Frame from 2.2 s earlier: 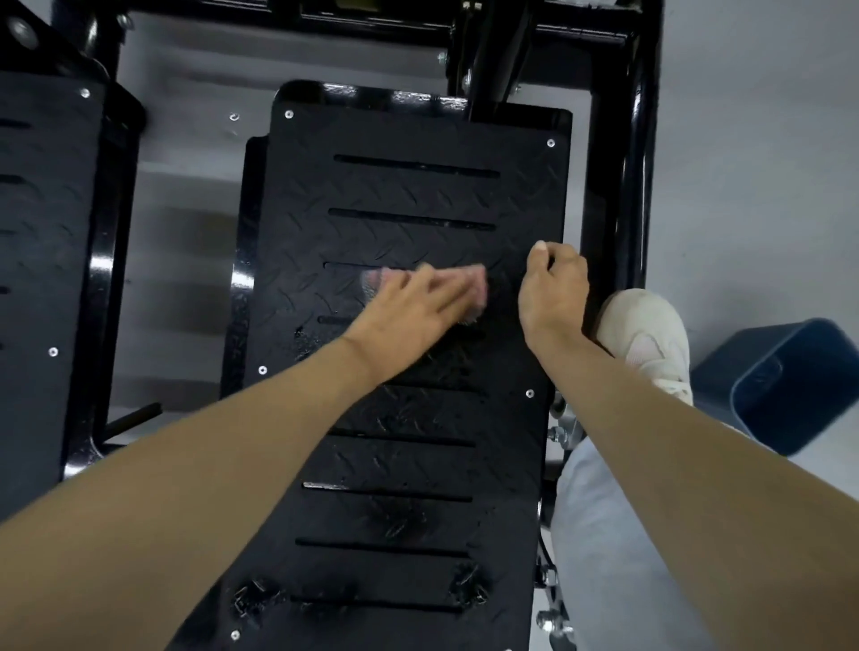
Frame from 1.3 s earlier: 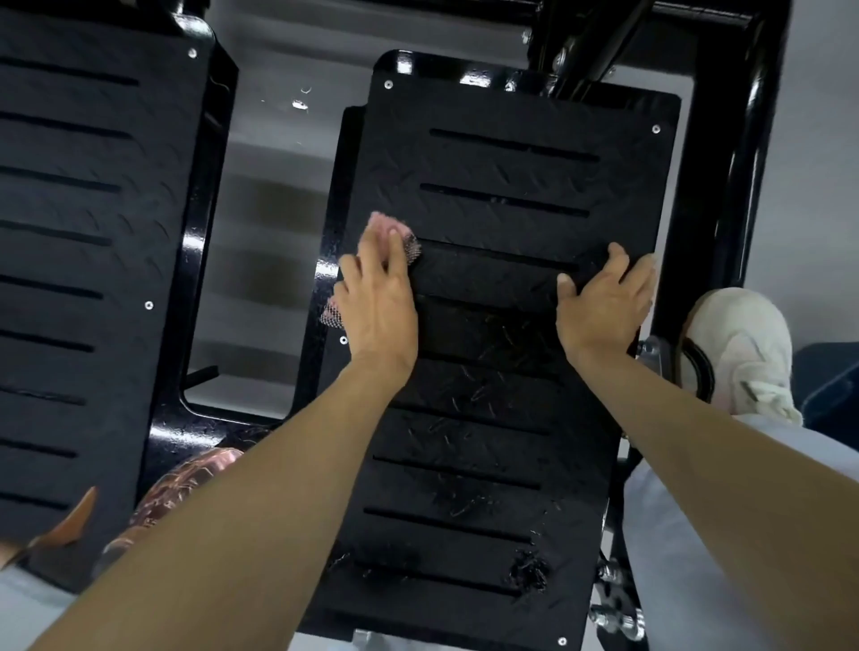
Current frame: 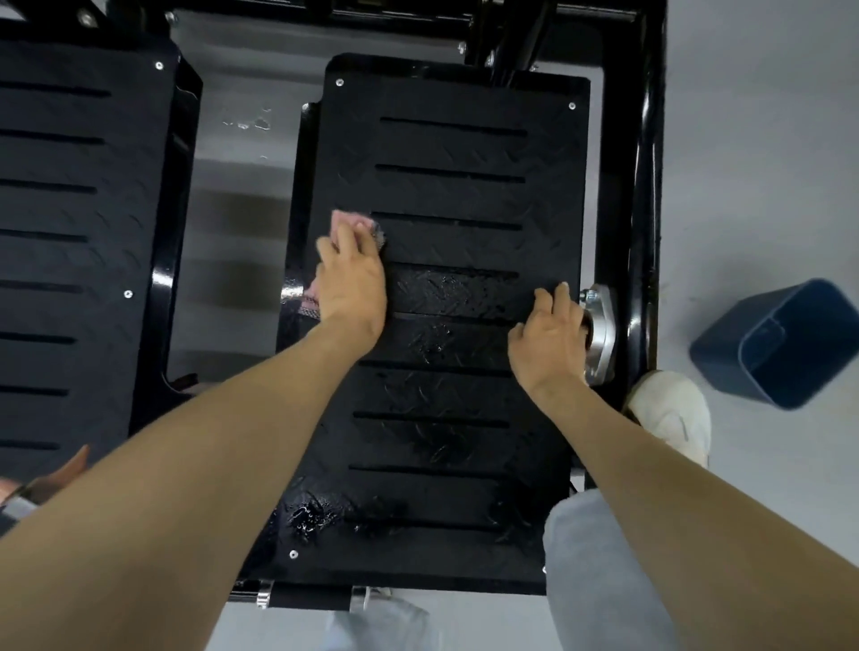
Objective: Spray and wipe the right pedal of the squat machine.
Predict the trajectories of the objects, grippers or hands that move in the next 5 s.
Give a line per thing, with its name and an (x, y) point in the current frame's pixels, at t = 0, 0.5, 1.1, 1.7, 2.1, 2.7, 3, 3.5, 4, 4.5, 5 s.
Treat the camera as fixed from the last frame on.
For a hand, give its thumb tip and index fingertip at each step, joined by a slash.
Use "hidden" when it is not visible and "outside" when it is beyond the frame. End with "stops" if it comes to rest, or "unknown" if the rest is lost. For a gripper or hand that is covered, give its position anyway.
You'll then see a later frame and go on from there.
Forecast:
pink cleaning cloth: (350, 234) (463, 263) (537, 208) (556, 272) (535, 287) (517, 321) (472, 291) (445, 291) (409, 307) (330, 284) (306, 242)
left hand: (360, 288)/(355, 221) (441, 301)/(487, 250) (496, 241)/(551, 195) (541, 301)/(588, 276) (521, 322)/(564, 278) (498, 346)/(551, 314) (452, 339)/(485, 280) (436, 331)/(465, 276) (395, 344)/(433, 291) (319, 336)/(325, 270) (301, 292)/(305, 239)
right hand: (523, 323)/(545, 286) (539, 323)/(552, 285) (547, 336)/(561, 296) (615, 315)/(612, 307) (610, 303)/(596, 310) (594, 319)/(589, 312) (559, 336)/(571, 311) (503, 343)/(535, 303) (472, 327)/(510, 287) (472, 328)/(506, 288) (441, 318)/(467, 270)

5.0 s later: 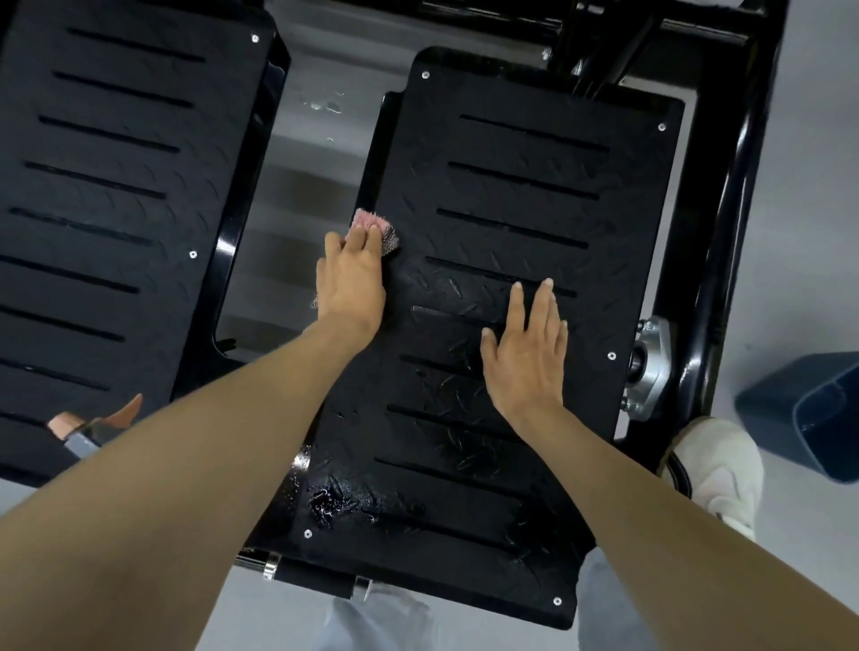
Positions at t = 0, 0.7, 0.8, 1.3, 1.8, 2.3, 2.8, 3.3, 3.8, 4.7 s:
pink cleaning cloth: (368, 230) (393, 137) (398, 114) (381, 172) (406, 324) (462, 305) (521, 326) (579, 317) (589, 360) (425, 341)
left hand: (355, 278)/(367, 227) (374, 181)/(391, 129) (378, 160)/(395, 110) (368, 215)/(386, 156) (369, 376)/(410, 328) (426, 335)/(476, 291) (480, 350)/(543, 322) (534, 349)/(599, 306) (551, 395)/(613, 358) (405, 391)/(445, 333)
right hand: (491, 326)/(525, 282) (485, 286)/(512, 239) (487, 286)/(512, 240) (495, 298)/(515, 253) (487, 353)/(517, 304) (540, 380)/(577, 339) (574, 398)/(590, 366) (578, 435)/(602, 396) (596, 470)/(652, 423) (568, 435)/(619, 397)

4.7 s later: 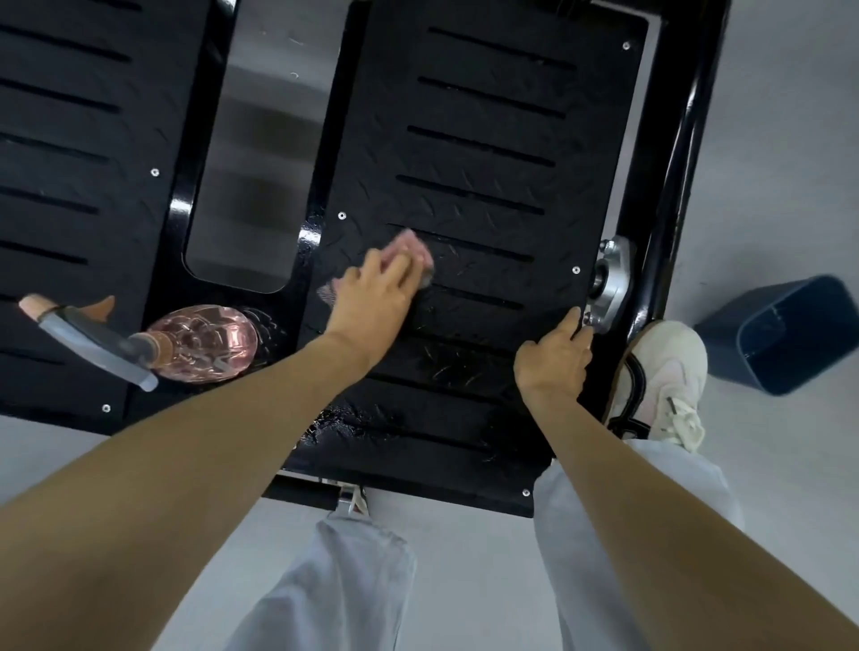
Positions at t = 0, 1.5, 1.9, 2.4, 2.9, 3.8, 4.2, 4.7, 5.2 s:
pink cleaning cloth: (400, 256) (401, 312) (458, 335) (495, 346) (544, 322) (491, 345) (401, 314) (317, 272) (369, 357)
left hand: (382, 307)/(419, 248) (368, 347)/(420, 301) (428, 359)/(487, 333) (460, 359)/(525, 349) (504, 325)/(559, 320) (449, 357)/(522, 341) (368, 353)/(421, 305) (306, 331)/(313, 260) (340, 396)/(369, 335)
right hand: (536, 344)/(583, 308) (499, 360)/(540, 308) (512, 372)/(548, 319) (562, 373)/(599, 337) (585, 356)/(574, 353) (574, 359)/(543, 366) (551, 359)/(566, 356) (529, 363)/(569, 353) (533, 366)/(567, 353)

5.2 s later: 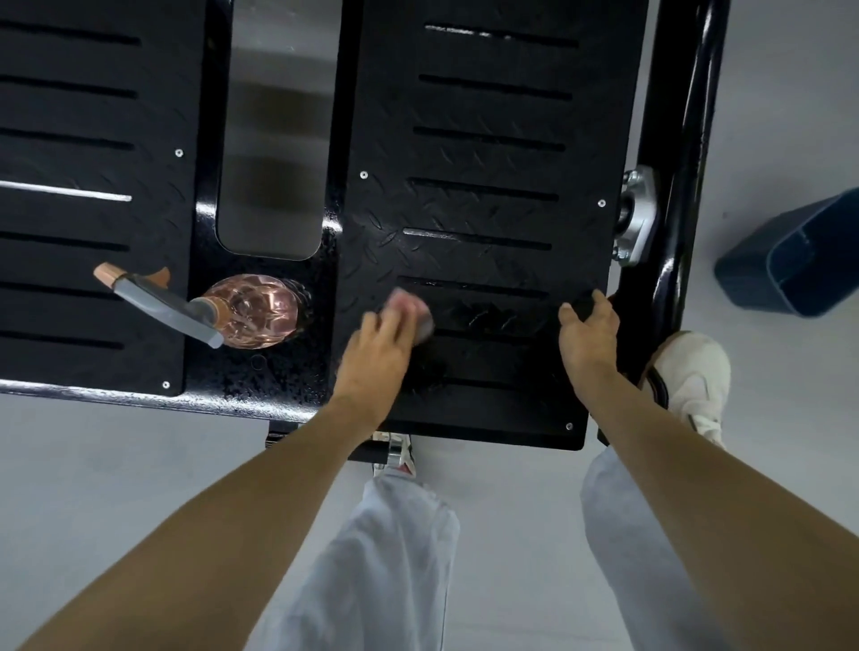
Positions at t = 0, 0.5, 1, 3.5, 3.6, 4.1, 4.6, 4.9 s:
pink cleaning cloth: (405, 311) (480, 312) (512, 295) (550, 384) (537, 378) (453, 356) (365, 346) (377, 355)
left hand: (381, 352)/(403, 289) (440, 341)/(506, 304) (468, 318)/(535, 292) (515, 414)/(568, 372) (499, 399)/(553, 356) (428, 392)/(461, 337) (356, 394)/(363, 329) (359, 403)/(376, 340)
right hand: (567, 302)/(598, 289) (634, 294)/(619, 300) (654, 293)/(618, 307) (595, 418)/(591, 393) (592, 423)/(587, 391) (549, 427)/(554, 368) (530, 416)/(545, 359) (534, 414)/(549, 358)

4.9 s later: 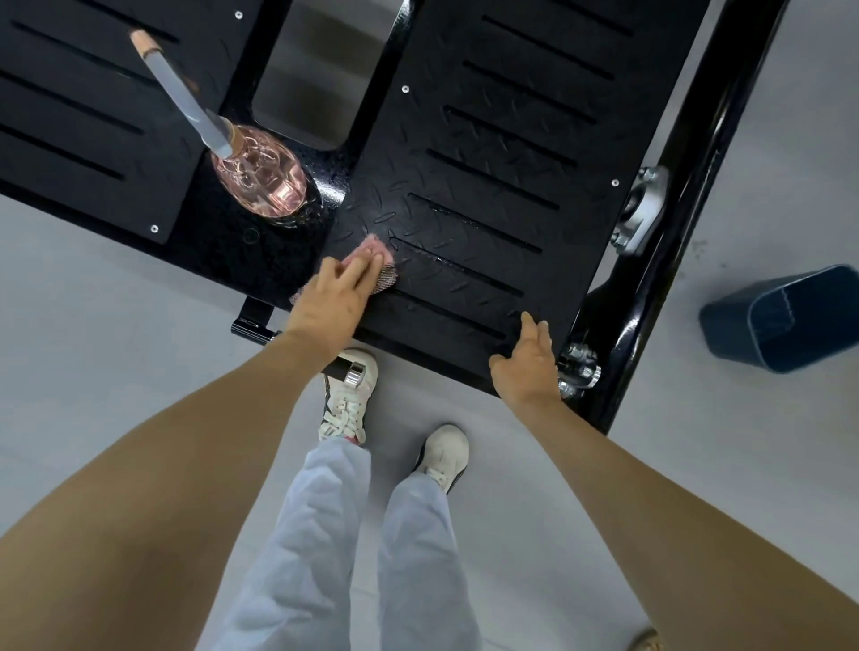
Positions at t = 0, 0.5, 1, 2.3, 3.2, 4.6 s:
pink cleaning cloth: (368, 260) (326, 274) (325, 285) (533, 359) (479, 413) (314, 250)
left hand: (337, 303)/(372, 244) (312, 330)/(322, 258) (334, 340)/(325, 274) (499, 383)/(551, 350) (508, 437)/(538, 395) (298, 295)/(319, 230)
right hand: (500, 359)/(529, 313) (502, 368)/(533, 320) (508, 385)/(548, 348) (584, 397)/(548, 402) (531, 408)/(531, 386) (347, 306)/(384, 264)

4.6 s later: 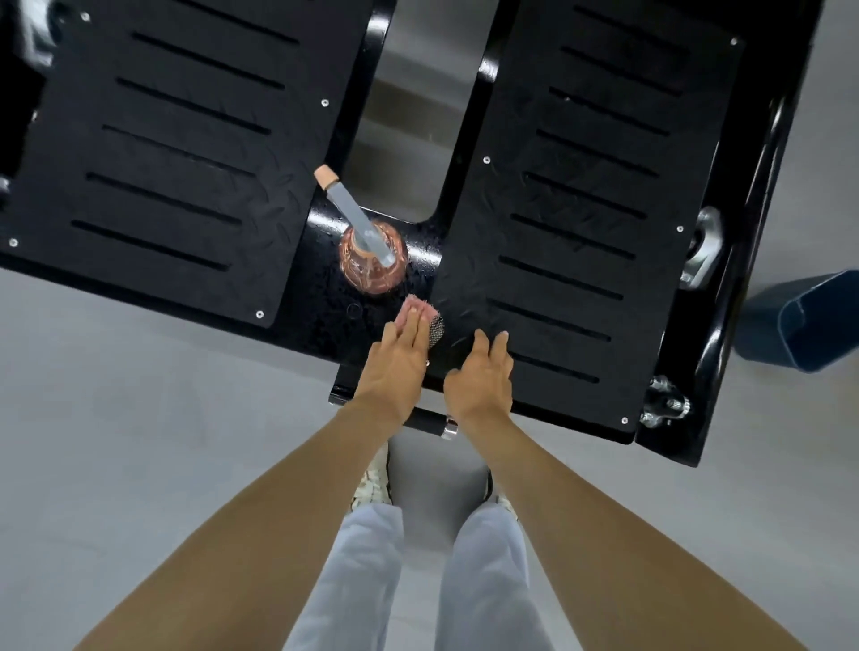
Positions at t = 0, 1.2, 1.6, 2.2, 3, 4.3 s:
pink cleaning cloth: (419, 319) (486, 112) (506, 37) outside (644, 61) (563, 53)
left hand: (406, 363)/(423, 300) (486, 156)/(487, 91) (502, 81)/(509, 15) (554, 24)/outside (659, 63)/(676, 29) (537, 69)/(566, 31)
right hand: (460, 371)/(486, 325) (578, 166)/(610, 130) (608, 110)/(633, 78) (642, 98)/(668, 70) (671, 118)/(712, 96) (654, 141)/(690, 118)

